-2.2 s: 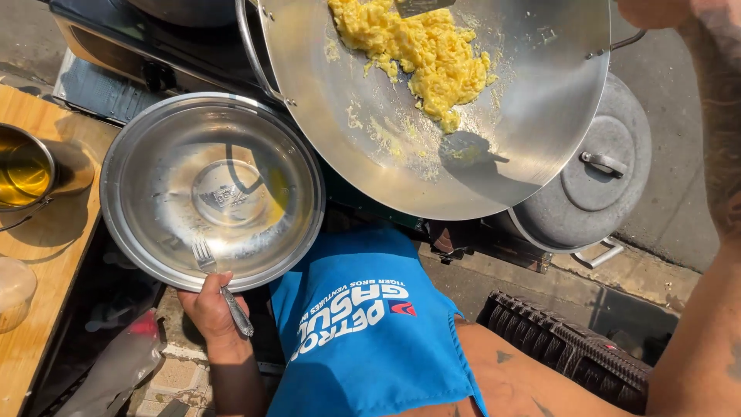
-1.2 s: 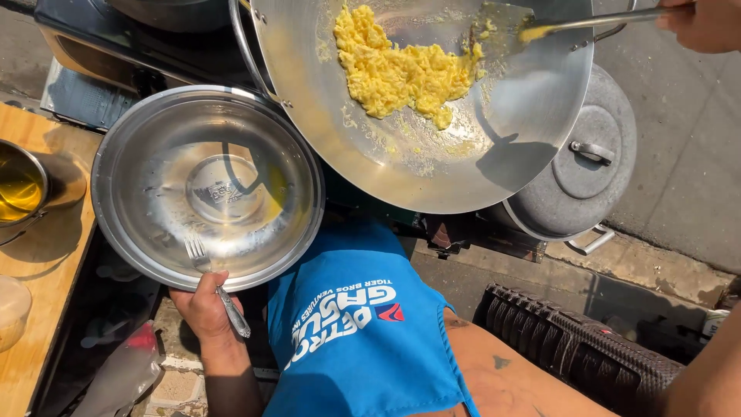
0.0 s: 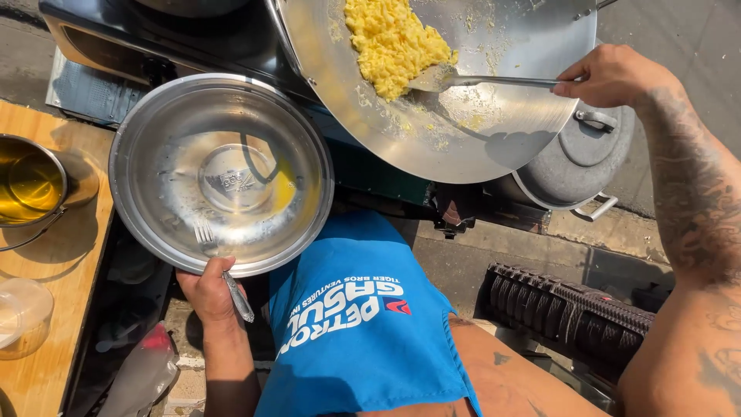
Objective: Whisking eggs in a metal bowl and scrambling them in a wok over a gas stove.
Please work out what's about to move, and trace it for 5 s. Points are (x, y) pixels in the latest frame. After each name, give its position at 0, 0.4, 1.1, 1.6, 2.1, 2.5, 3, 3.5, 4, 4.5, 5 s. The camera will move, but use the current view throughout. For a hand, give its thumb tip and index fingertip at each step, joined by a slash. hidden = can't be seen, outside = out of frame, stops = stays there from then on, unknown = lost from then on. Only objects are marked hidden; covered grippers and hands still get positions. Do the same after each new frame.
large steel mixing bowl: (221, 175) (222, 171) (232, 157) (158, 161) outside (422, 43) (463, 47) (506, 67) (530, 72) (560, 101) (579, 122)
metal fork: (226, 276) (220, 272) (213, 254) (169, 289) (176, 158) (348, 128) (376, 132) (386, 186) (395, 203) (386, 229) (384, 234)
long metal spatula: (486, 80) (452, 61) (506, 98) (484, 60) (481, 52) (559, 85) (554, 112) (556, 119) (557, 121) (569, 139) (576, 150)
scrambled eggs: (391, 44) (397, 48) (382, 60) (401, 39) (435, 55) (489, 104) stops
left hand: (231, 258)/(202, 230) (225, 256)/(195, 228) (219, 238)/(197, 211) (172, 269)/(139, 254) (169, 121)/(95, 36) (338, 26)/outside (401, 31)/outside (423, 79)/outside (431, 82)/(537, 7) (437, 103)/(563, 34) (429, 108)/(570, 42)
right hand: (564, 89)/(568, 89) (534, 112)/(508, 81) (577, 150)/(574, 142) (538, 83)/(534, 76) (532, 82)/(529, 76) (581, 131)/(580, 124) (575, 170)/(584, 155) (575, 176)/(585, 162) (576, 175)/(584, 163) (578, 178)/(587, 163) (582, 179)/(590, 164)

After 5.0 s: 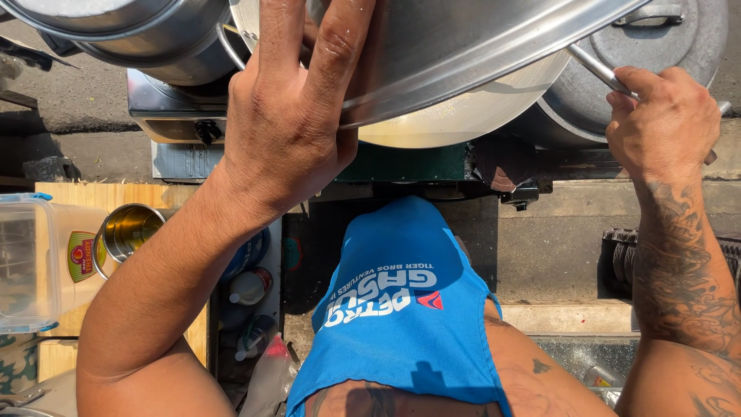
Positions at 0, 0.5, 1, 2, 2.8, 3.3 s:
large steel mixing bowl: (457, 49) (350, 30) (174, 131) (188, 225) (211, 223) (209, 209)
metal fork: (304, 208) (314, 89) (156, 222) (223, 316) (239, 314) (245, 298)
long metal spatula: (596, 67) (558, 64) (454, 35) (510, 120) (511, 112) (564, 3)
scrambled eggs: (407, 63) (407, 63) (348, 49) (383, 35) stops
left hand: (333, 90)/outside (269, 15)/(261, 9) (148, 193)/(128, 205) (222, 303)/(193, 286) (238, 300)/(214, 283) (242, 286)/(212, 271)
right hand: (617, 98)/(619, 77) (634, 92)/(618, 77) (533, 57)/(508, 41) (603, 136)/(579, 119) (601, 120)/(580, 106) (672, 1)/(669, 3)

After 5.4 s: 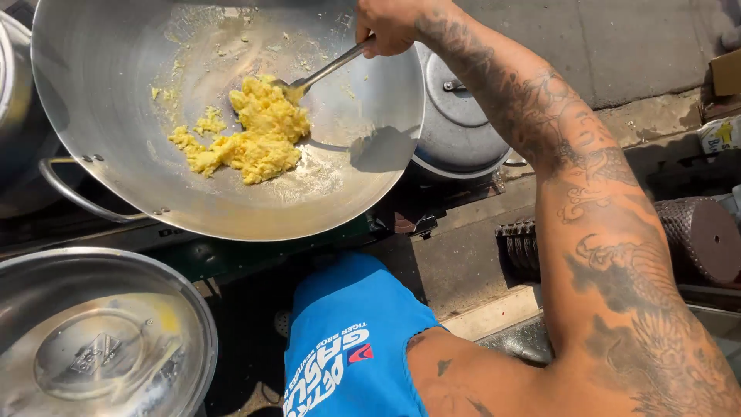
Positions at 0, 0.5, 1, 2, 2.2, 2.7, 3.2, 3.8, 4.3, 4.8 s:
large steel mixing bowl: (98, 342) (7, 403) (1, 391) (28, 377) (24, 367) outside outside outside (76, 212) outside
long metal spatula: (326, 70) (335, 148) (363, 111) (369, 34) (311, 88) (320, 160) (312, 139) (304, 118) (380, 41) (399, 61)
scrambled eggs: (255, 137) (223, 165) (233, 154) (256, 139) (238, 146) (226, 162) (224, 147) (221, 132) (253, 176) (113, 147)
left hand: (150, 379)/(131, 397) outside outside outside outside outside outside outside outside outside
right hand: (365, 52)/(380, 48) (409, 145)/(388, 137) (436, 119)/(432, 110) outside (356, 64)/(361, 63) (390, 157)/(393, 158) unknown

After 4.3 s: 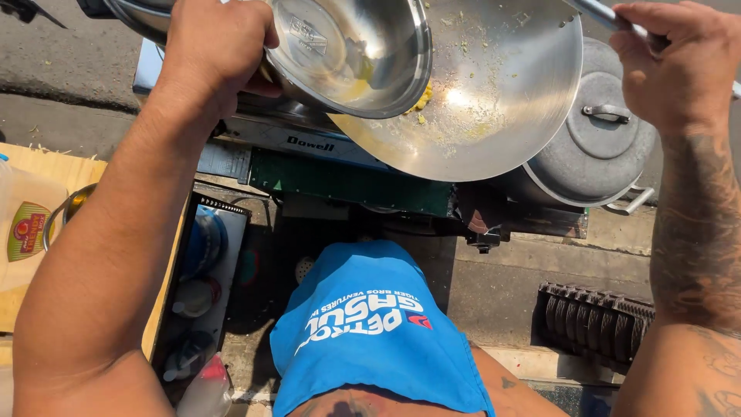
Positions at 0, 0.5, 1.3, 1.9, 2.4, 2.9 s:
large steel mixing bowl: (342, 49) (277, 61) (233, 67) (255, 60) (207, 96) (190, 79)
metal fork: (157, 130) (194, 100) (165, 120) (185, 102) (125, 184) (125, 137)
long metal spatula: (602, 14) (572, 58) outside (615, 41) (538, 84) (458, 60)
scrambled eggs: (424, 97) (329, 33) (282, 48) (315, 43) (268, 67) (251, 54)
left hand: (271, 37)/(264, 25) (212, 76)/(185, 37) (178, 99)/(150, 51) (204, 82)/(175, 31) (146, 150)/(142, 169) (142, 114)/(97, 65)
right hand: (614, 33)/(612, 9) (636, 69)/(631, 62) (558, 14)/outside (678, 34)/(708, 53) (610, 69)/(609, 68) (508, 80)/(500, 76)

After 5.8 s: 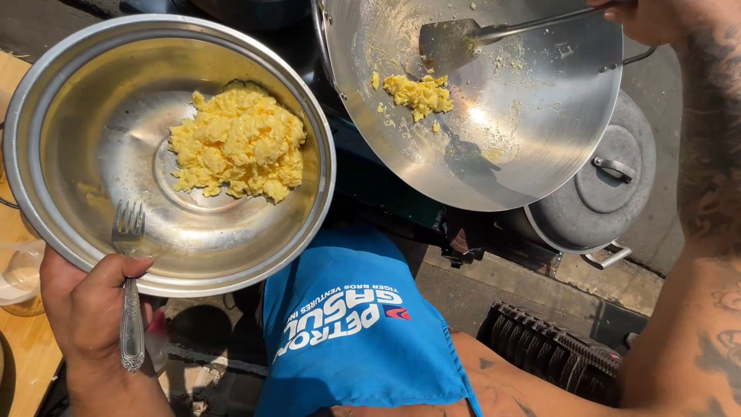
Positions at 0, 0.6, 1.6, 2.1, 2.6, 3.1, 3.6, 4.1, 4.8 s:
large steel mixing bowl: (169, 155) (166, 140) (161, 101) (139, 123) (176, 122) (166, 127) (176, 140) (192, 159) (88, 199)
metal fork: (130, 284) (111, 270) (76, 229) (88, 264) (109, 246) (95, 234) (110, 253) (138, 256) (78, 297)
long metal spatula: hidden (452, 57) (556, 69) (432, 41) (510, 18) (526, 66) (499, 126) (469, 59) (255, 198)
scrambled eggs: (239, 141) (233, 133) (241, 99) (210, 115) (232, 122) (229, 125) (237, 142) (231, 158) (106, 193)
left hand: (142, 255)/(104, 208) (120, 244)/(85, 197) (98, 197)/(61, 153) (98, 234)/(56, 182) (120, 222)/(96, 181) (109, 214)/(84, 167) (127, 232)/(99, 187) (145, 241)/(119, 191) (67, 287)/(35, 239)

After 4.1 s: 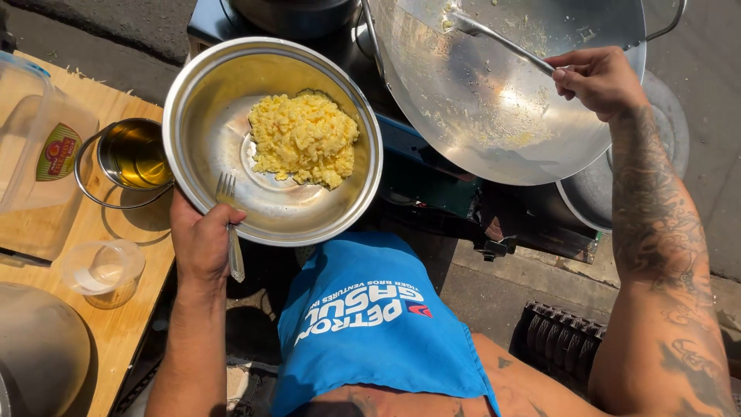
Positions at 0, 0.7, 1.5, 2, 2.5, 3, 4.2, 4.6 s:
large steel mixing bowl: (272, 141) (191, 178) (220, 313) (173, 402) (141, 413) (155, 396) (153, 388) (145, 382)
metal fork: (230, 227) (180, 266) (248, 393) outside outside outside outside outside
long metal spatula: (504, 42) (324, 174) (262, 284) (220, 339) (199, 351) (214, 339) (221, 332) (210, 331)
scrambled eggs: (303, 139) (205, 172) (225, 300) (176, 378) (145, 384) (160, 369) (160, 356) (154, 352)
small steel oil pot with wire handle: (135, 155) (135, 155) (135, 155) (135, 155) (136, 175) (143, 174) (161, 173) (171, 176)
left hand: (237, 213)/(214, 171) (174, 255)/(145, 217) (241, 386)/(214, 373) outside outside outside outside outside
right hand: (552, 76)/(543, 65) (408, 181)/(391, 191) (331, 296)/(311, 271) (162, 235)/(176, 237) (149, 212)/(155, 217) (166, 190)/(180, 195) (193, 182)/(201, 175) (206, 188)/(211, 178)

